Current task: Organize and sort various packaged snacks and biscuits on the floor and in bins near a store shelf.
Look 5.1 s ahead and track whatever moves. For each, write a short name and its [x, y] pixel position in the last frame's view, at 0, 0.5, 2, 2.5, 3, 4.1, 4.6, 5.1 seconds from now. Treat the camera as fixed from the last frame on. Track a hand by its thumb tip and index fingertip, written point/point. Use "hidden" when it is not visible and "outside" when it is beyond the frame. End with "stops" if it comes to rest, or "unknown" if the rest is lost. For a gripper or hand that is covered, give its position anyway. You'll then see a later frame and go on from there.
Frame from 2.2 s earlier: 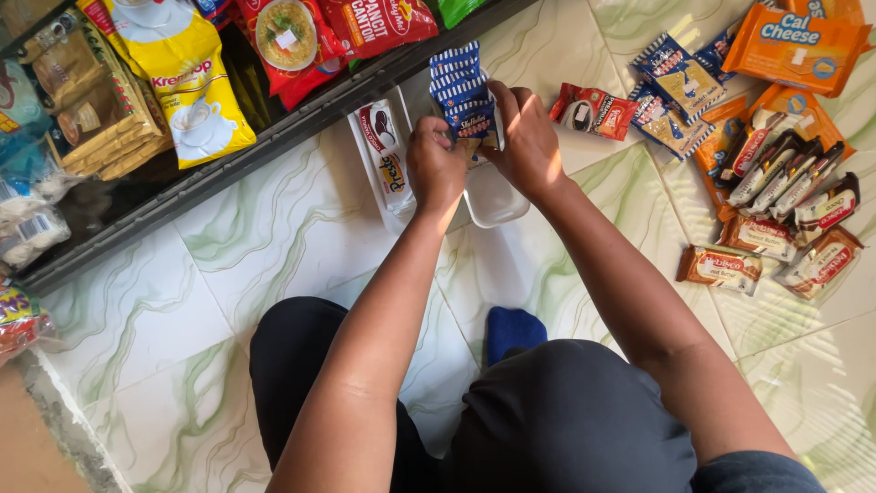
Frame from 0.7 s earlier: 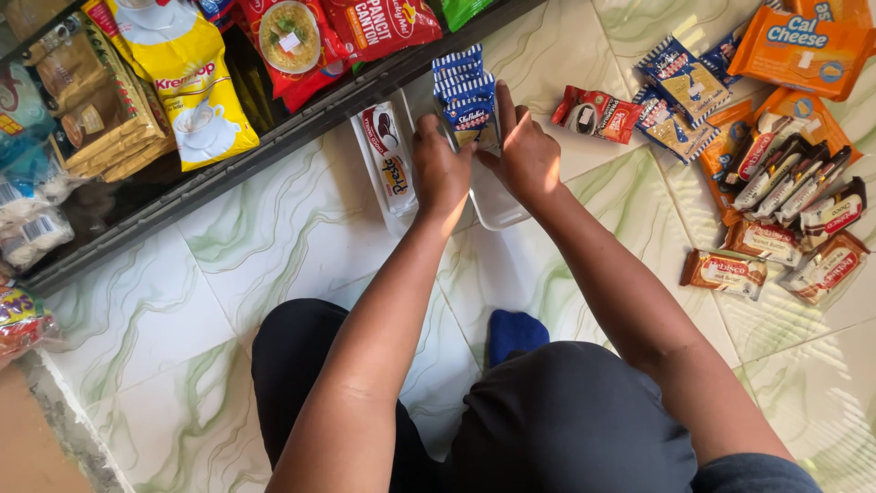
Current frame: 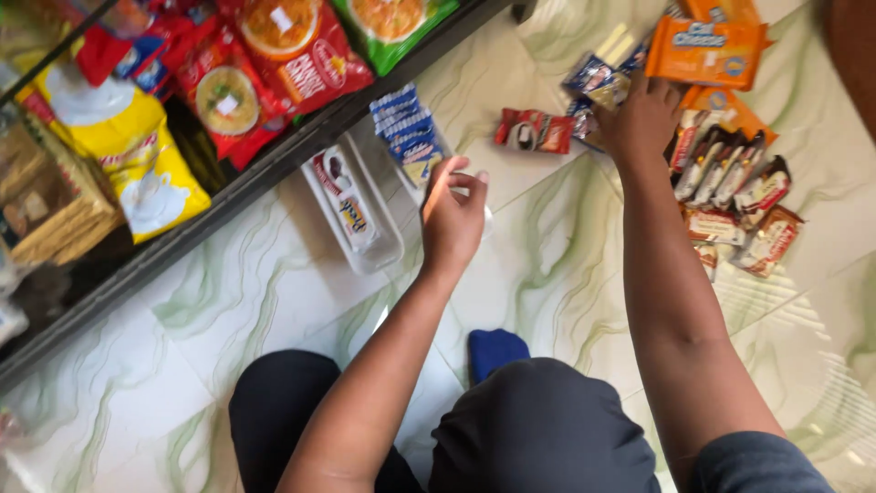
blue SkyFlakes cracker packet: [602, 82] [562, 155] [409, 232] [401, 272] [418, 267] [432, 269] [401, 250] [404, 232]
left hand: [485, 177]/[465, 161] [530, 156]/[517, 139] [365, 192]/[373, 188] [399, 222]/[402, 221] [405, 211]/[405, 209] [434, 248]/[427, 249] [373, 219]/[377, 215] [402, 240]/[407, 229]
right hand: [597, 100]/[632, 69] [554, 195]/[599, 148] [469, 225]/[468, 236] [429, 276]/[422, 239] [444, 256]/[435, 241] [450, 240]/[447, 238] [443, 240]/[438, 236] [448, 228]/[442, 216]

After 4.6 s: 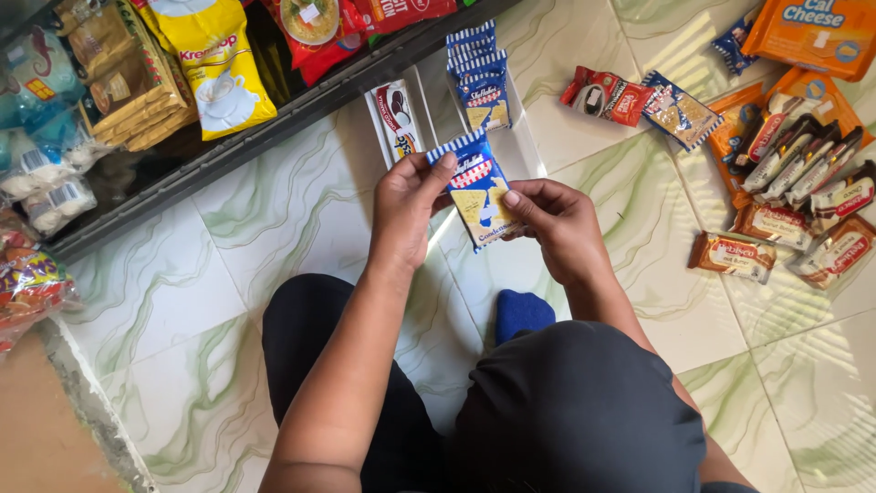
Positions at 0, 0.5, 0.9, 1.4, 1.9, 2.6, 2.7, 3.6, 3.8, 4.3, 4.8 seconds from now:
blue SkyFlakes cracker packet: [476, 189] [484, 173] [501, 159] [479, 110] [478, 111] [491, 113] [489, 114] [484, 108] [489, 106] [488, 113] [494, 113]
left hand: [448, 158]/[449, 158] [470, 187]/[475, 179] [488, 181]/[482, 160] [484, 122]/[474, 128] [481, 127]/[467, 129] [486, 140]/[464, 105] [482, 139]/[460, 98] [491, 118]/[457, 97] [496, 116]/[468, 90] [488, 123]/[459, 94] [492, 122]/[459, 95]
right hand: [511, 196]/[504, 193] [519, 183]/[513, 172] [529, 169]/[533, 161] [514, 105]/[516, 95] [513, 116]/[514, 106] [493, 149]/[520, 115] [495, 147]/[521, 122] [498, 150]/[518, 116] [495, 144]/[516, 124] [496, 154]/[509, 137] [495, 144]/[509, 132]

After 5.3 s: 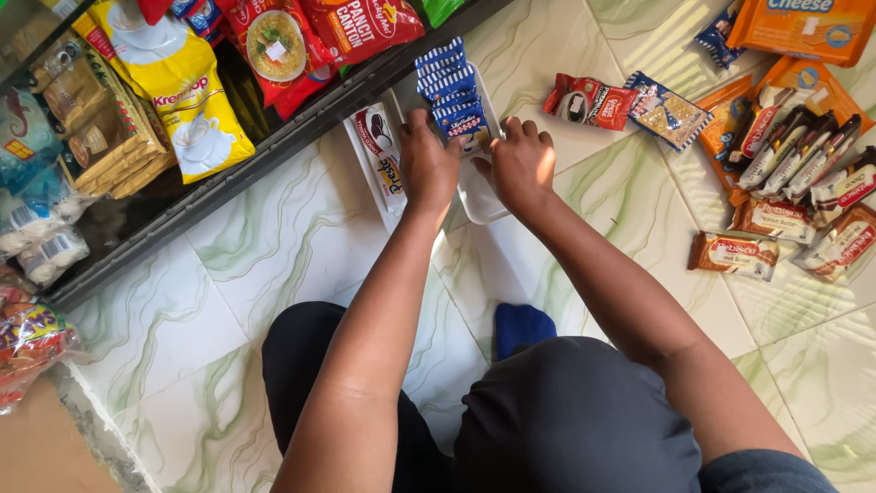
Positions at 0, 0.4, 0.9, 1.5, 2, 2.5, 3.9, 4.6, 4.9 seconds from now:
blue SkyFlakes cracker packet: [467, 127] [469, 126] [480, 113] stops
blue SkyFlakes cracker packet: [668, 111] [668, 111] [663, 102] [541, 167] [467, 191] [476, 201] [473, 209] [459, 184] [462, 182]
left hand: [465, 138]/[426, 113] [464, 138]/[428, 115] [520, 137]/[502, 102] [491, 129]/[497, 125] [434, 159]/[429, 157] [441, 178]/[442, 171] [449, 163]/[455, 159] [415, 156]/[414, 159] [423, 154]/[416, 161]
right hand: [479, 168]/[491, 151] [484, 170]/[495, 153] [654, 137]/[697, 76] [536, 206]/[581, 152] [515, 206]/[513, 200] [531, 195]/[516, 185] [516, 211]/[515, 196] [514, 203]/[514, 189] [499, 214]/[500, 196]

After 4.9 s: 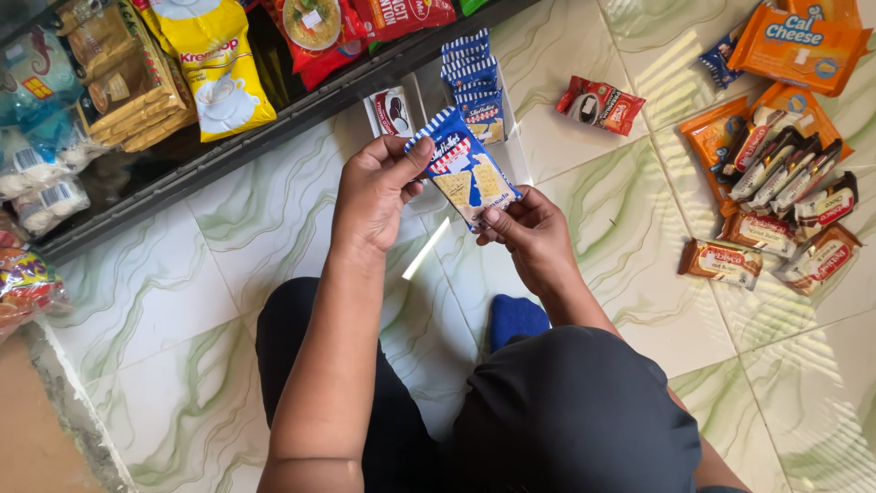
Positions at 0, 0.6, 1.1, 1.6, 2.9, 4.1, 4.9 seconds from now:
blue SkyFlakes cracker packet: [464, 170] [480, 161] [471, 185] [473, 222] [461, 218] [461, 191] [489, 125]
left hand: [425, 144]/[416, 151] [428, 156]/[432, 141] [452, 179]/[453, 166] [486, 192]/[478, 182] [442, 167]/[444, 169] [414, 166]/[405, 163] [487, 121]/[466, 81]
right hand: [491, 211]/[493, 194] [500, 212]/[505, 203] [490, 210]/[510, 177] [482, 217]/[485, 199] [486, 218]/[478, 212] [497, 202]/[500, 208] [502, 151]/[508, 130]

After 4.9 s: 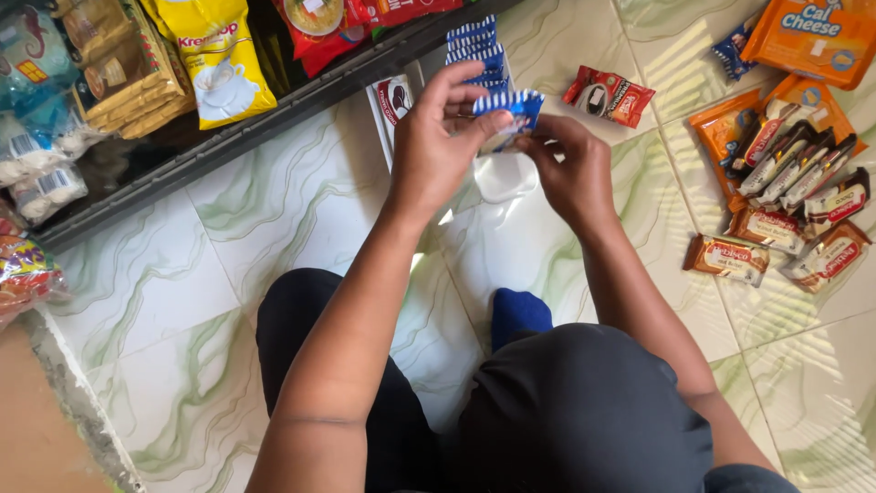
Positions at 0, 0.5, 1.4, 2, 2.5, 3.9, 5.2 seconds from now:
blue SkyFlakes cracker packet: [505, 118] [486, 117] [481, 118] [493, 130] stops
blue SkyFlakes cracker packet: [734, 49] [734, 49] [734, 49] [755, 56] [690, 131] [510, 191] [512, 217]
left hand: [506, 113]/[485, 71] [475, 121]/[470, 117] [482, 129]/[459, 115] [614, 143]/[600, 135] [635, 116]/[631, 115] [468, 166]/[467, 171] [500, 201]/[493, 183]
right hand: [518, 145]/[525, 124] [507, 132]/[518, 117] [517, 133]/[540, 92] [742, 80]/[744, 73] [656, 198]/[660, 181] [547, 198]/[551, 203] [532, 195]/[533, 187]

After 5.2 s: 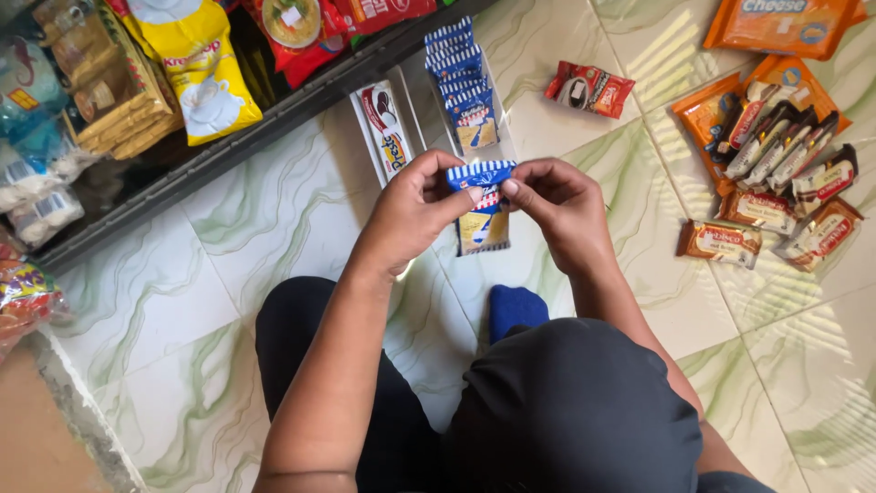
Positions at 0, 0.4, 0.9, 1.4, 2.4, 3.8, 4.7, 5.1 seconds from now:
blue SkyFlakes cracker packet: [482, 207] [482, 215] [468, 207] [468, 190] [493, 182] [485, 205] [507, 174] [501, 183]
left hand: [478, 193]/[470, 176] [485, 194]/[477, 190] [465, 155]/[462, 160] [444, 140]/[442, 158] [481, 187]/[470, 186] [476, 161]/[485, 177] [465, 188]/[451, 192] [456, 181]/[453, 180]
right hand: [510, 186]/[512, 178] [505, 194]/[505, 186] [485, 211]/[477, 203] [494, 196]/[483, 194] [493, 195]/[502, 177] [511, 175]/[502, 169] [537, 153]/[529, 145] [530, 166]/[523, 146]

